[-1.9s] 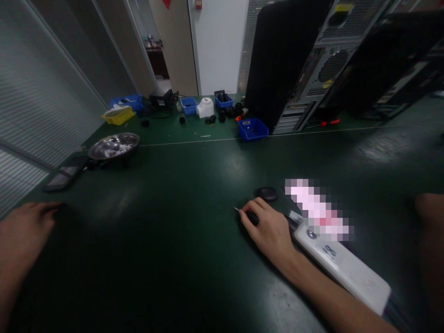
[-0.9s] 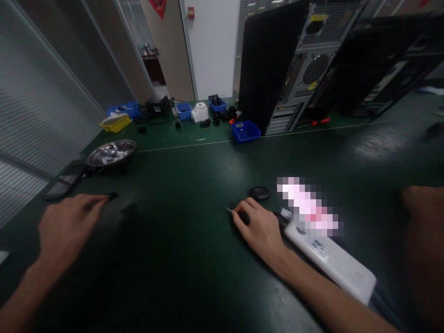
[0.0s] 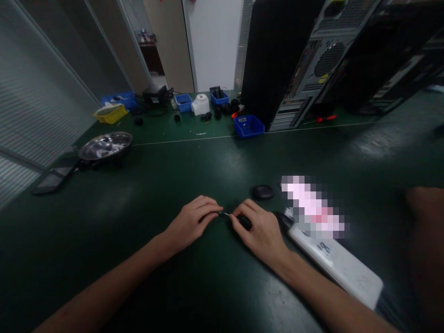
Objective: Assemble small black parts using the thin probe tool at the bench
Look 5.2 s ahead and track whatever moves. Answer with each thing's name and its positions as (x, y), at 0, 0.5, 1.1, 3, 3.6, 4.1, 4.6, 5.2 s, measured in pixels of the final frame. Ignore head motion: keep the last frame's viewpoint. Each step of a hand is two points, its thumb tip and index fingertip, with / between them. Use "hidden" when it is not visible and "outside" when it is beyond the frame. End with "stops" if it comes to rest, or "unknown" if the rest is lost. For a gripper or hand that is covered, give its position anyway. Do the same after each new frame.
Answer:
small black part: (221, 213) (223, 217) (226, 215) hidden hidden (148, 200) (222, 211) (223, 217)

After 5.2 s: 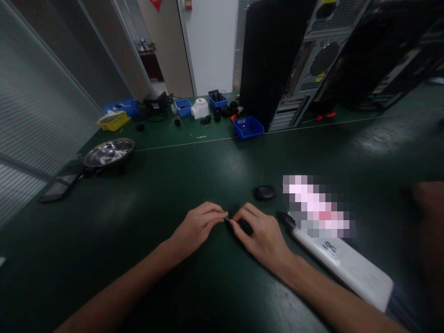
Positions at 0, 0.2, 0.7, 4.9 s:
small black part: (226, 219) (227, 218) (228, 215) (137, 200)
thin probe tool with black handle: (243, 226) (244, 224) (246, 220) (249, 217)
left hand: (219, 219)/(230, 216) (221, 219)/(232, 212) (221, 222)/(234, 209) (128, 211)/(127, 203)
right hand: (234, 221)/(235, 224) (235, 220)/(235, 223) (238, 216)/(238, 218) (242, 212)/(243, 216)

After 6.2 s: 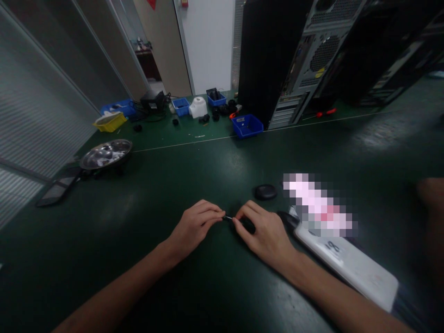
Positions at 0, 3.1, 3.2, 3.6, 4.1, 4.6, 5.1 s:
right hand: (236, 220)/(239, 223) (238, 216)/(239, 220) (238, 217)/(239, 220) (239, 216)/(240, 220) (236, 220)/(239, 224) (239, 215)/(240, 220) (242, 213)/(244, 217)

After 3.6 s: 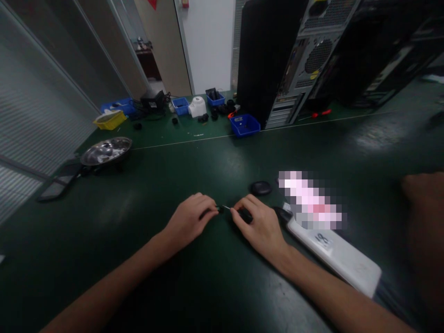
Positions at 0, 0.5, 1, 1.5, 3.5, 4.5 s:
small black part: (221, 208) (221, 210) (224, 211) (226, 208) (94, 201) (224, 210)
left hand: (212, 213)/(214, 213) (217, 214)/(223, 209) (218, 216)/(230, 204) (221, 221)/(231, 211) (89, 204)/(86, 206) (217, 211)/(226, 210)

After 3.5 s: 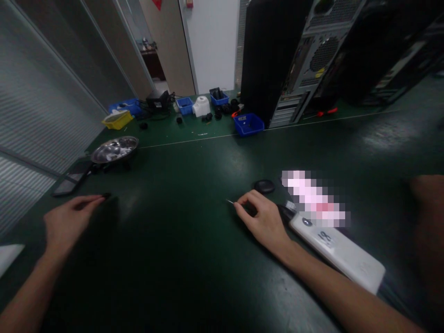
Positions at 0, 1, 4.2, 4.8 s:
small black part: (106, 195) (228, 207) hidden (222, 207)
thin probe tool with black handle: (246, 208) (244, 212) (235, 218) (243, 214)
left hand: (101, 198)/(99, 200) (222, 207)/(230, 206) unknown
right hand: (239, 204)/(240, 208) (235, 208)/(236, 211) (228, 214)/(229, 216) (235, 210)/(236, 213)

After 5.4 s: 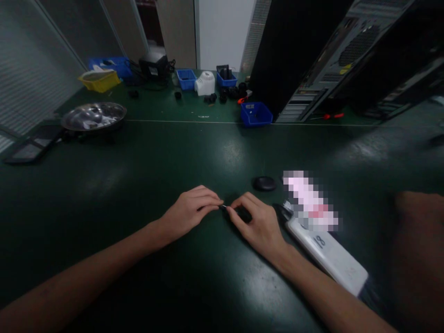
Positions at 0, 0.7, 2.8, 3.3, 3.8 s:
left hand: (217, 207)/(226, 205) (216, 209)/(232, 196) unknown

